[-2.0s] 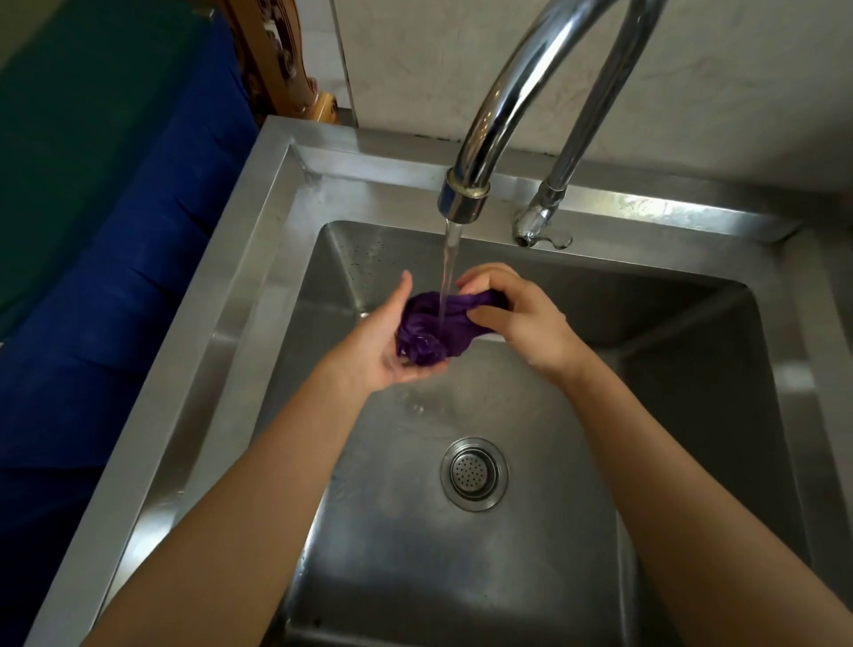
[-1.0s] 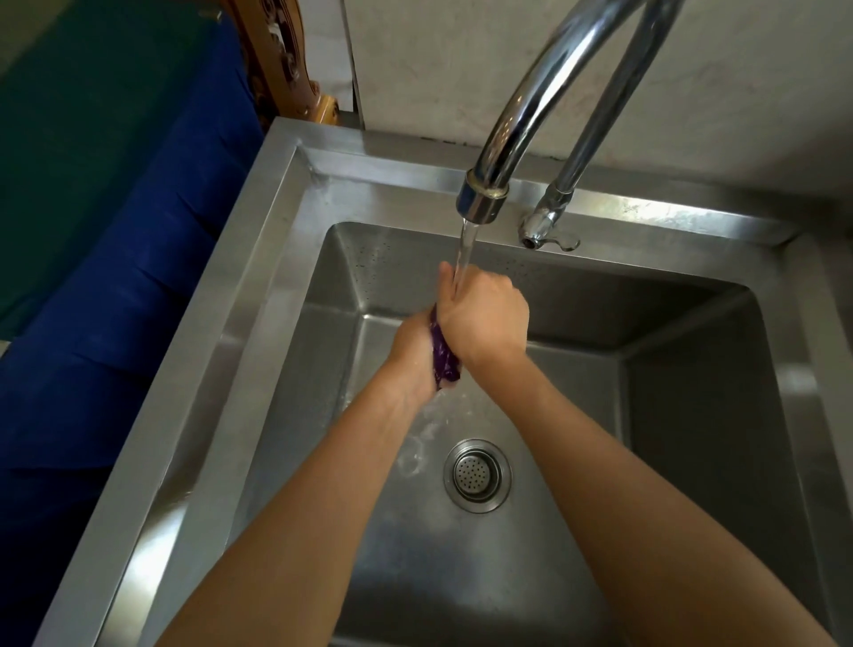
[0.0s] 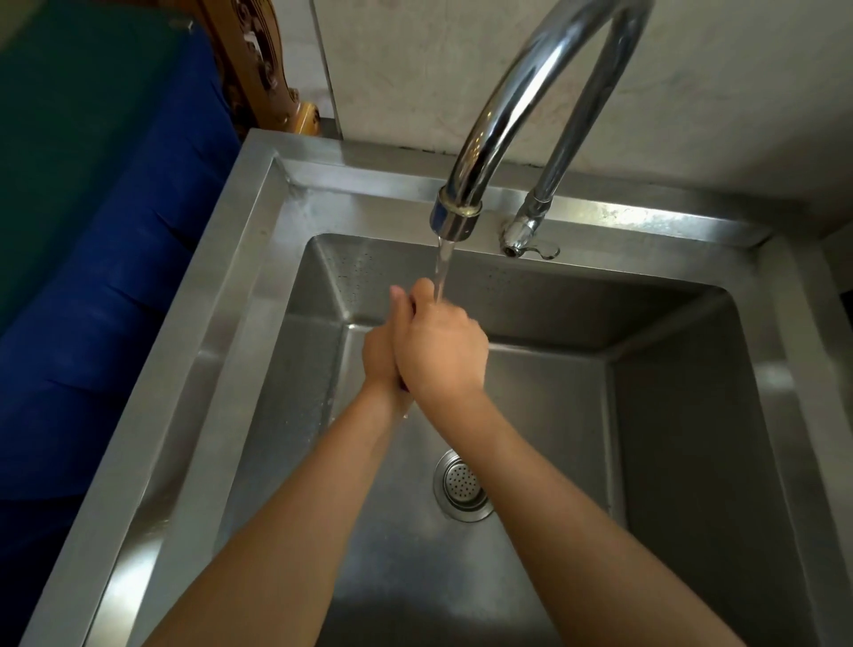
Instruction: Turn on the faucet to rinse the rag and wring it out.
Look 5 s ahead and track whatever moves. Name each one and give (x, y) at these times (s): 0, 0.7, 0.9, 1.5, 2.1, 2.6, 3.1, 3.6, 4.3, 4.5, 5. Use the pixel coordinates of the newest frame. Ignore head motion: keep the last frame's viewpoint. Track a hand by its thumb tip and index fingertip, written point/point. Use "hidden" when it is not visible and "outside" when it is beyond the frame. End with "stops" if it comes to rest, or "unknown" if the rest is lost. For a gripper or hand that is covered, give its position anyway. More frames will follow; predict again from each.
purple rag: (433, 357) (428, 384) (442, 363) (429, 332) (437, 355) (437, 355) (436, 344) (436, 331) (445, 336) (445, 343) (438, 347)
chrome faucet lever: (544, 252) (544, 252) (544, 252) (544, 252) (544, 252) (544, 252) (544, 252) (544, 252) (544, 252) (544, 252) (527, 249)
left hand: (401, 301)/(419, 312) (426, 293)/(448, 324) (423, 291)/(448, 326) (433, 326)/(423, 313) (397, 317)/(420, 318) (413, 321)/(426, 308) (413, 286)/(454, 303) (411, 258)/(431, 283) (404, 281)/(427, 306) (415, 292)/(434, 310) (400, 298)/(430, 317)
right hand: (395, 286)/(414, 304) (434, 275)/(436, 310) (451, 270)/(446, 312) (446, 338)/(434, 294) (466, 314)/(450, 303) (464, 308)/(449, 327) (402, 282)/(423, 292) (453, 268)/(452, 276) (462, 258)/(444, 295) (535, 222)/(517, 253) (516, 224)/(509, 259)

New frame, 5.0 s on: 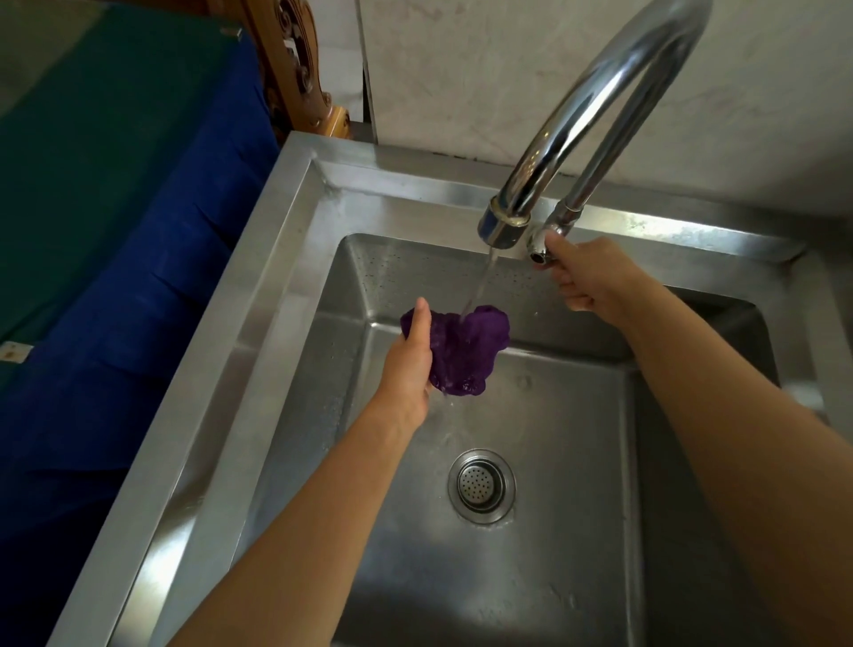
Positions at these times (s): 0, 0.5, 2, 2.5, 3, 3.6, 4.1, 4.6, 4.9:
purple rag: (462, 348) (467, 351) (506, 389) (514, 401) (519, 401) (512, 393) (505, 376) (517, 380) (520, 385)
chrome faucet lever: (554, 256) (555, 259) (573, 269) stops
left hand: (428, 298)/(455, 319) (433, 298)/(459, 320) (476, 345)/(509, 326) (477, 326)/(516, 357) (480, 333)/(510, 394) (479, 323)/(512, 365) (465, 325)/(506, 376) (488, 303)/(502, 365) (503, 323)/(518, 366)
right hand: (544, 231)/(535, 265) (552, 235)/(534, 268) (530, 396)/(526, 366) (496, 408)/(500, 350) (549, 356)/(535, 397) (495, 398)/(488, 333) (524, 345)/(518, 374) (530, 323)/(531, 364) (534, 326)/(539, 365)

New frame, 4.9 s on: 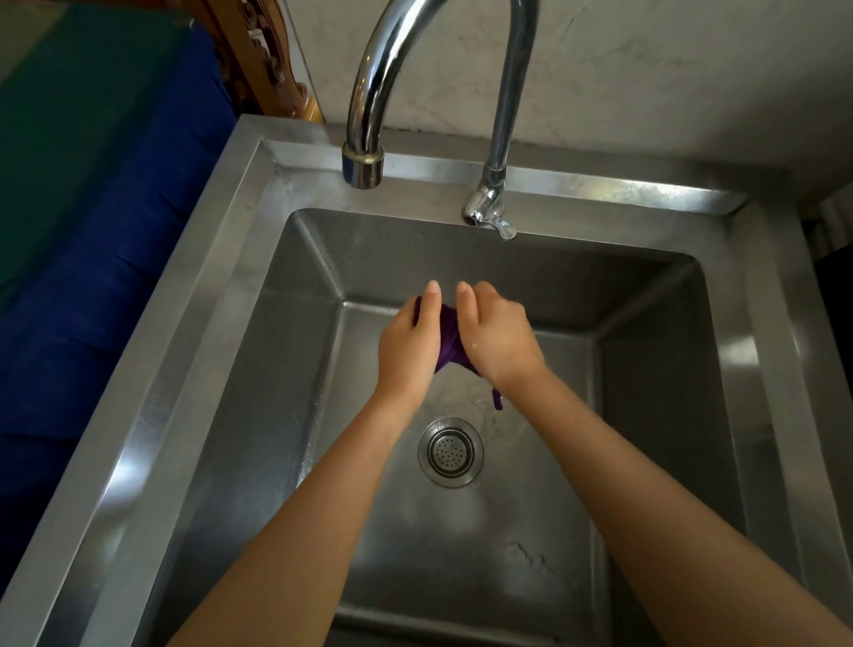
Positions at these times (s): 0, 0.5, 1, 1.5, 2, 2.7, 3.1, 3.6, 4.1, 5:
purple rag: (449, 339) (440, 329) (437, 319) (443, 336) (435, 337) (452, 315) (488, 339) (509, 354) (526, 377) outside
left hand: (431, 280)/(449, 322) (426, 299)/(442, 330) (403, 267)/(441, 330) (418, 274)/(439, 337) (431, 325)/(435, 348) (414, 272)/(437, 323) (462, 290)/(472, 351) (485, 306)/(505, 348) (501, 312)/(513, 338) outside
right hand: (459, 281)/(465, 318) (419, 305)/(420, 297) (454, 256)/(445, 299) (468, 275)/(453, 316) (409, 320)/(420, 304) (481, 265)/(459, 306) (519, 285)/(490, 325) (539, 299)/(530, 335) (567, 353)/(543, 355) outside

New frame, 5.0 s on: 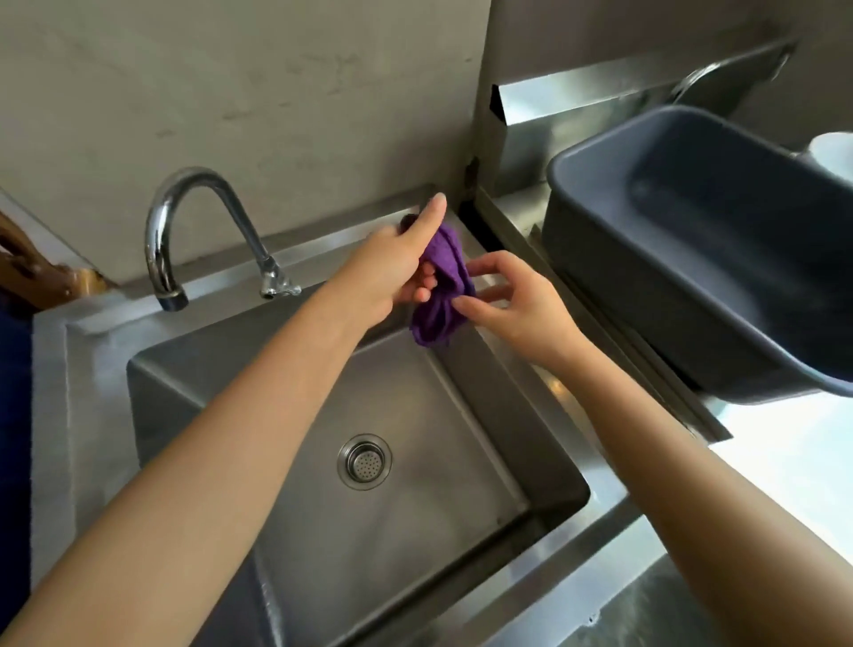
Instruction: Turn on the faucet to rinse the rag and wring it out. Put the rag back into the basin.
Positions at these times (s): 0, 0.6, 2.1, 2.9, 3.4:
purple rag: (441, 283) (616, 208) (846, 117) (773, 160) (680, 184)
left hand: (446, 197)/(435, 252) (602, 86)/(584, 110) (766, 101)/(753, 108) (810, 110)/(815, 102) (662, 144)/(664, 133)
right hand: (452, 299)/(461, 270) (684, 119)/(666, 115) outside (830, 156)/(805, 112) (743, 159)/(737, 150)

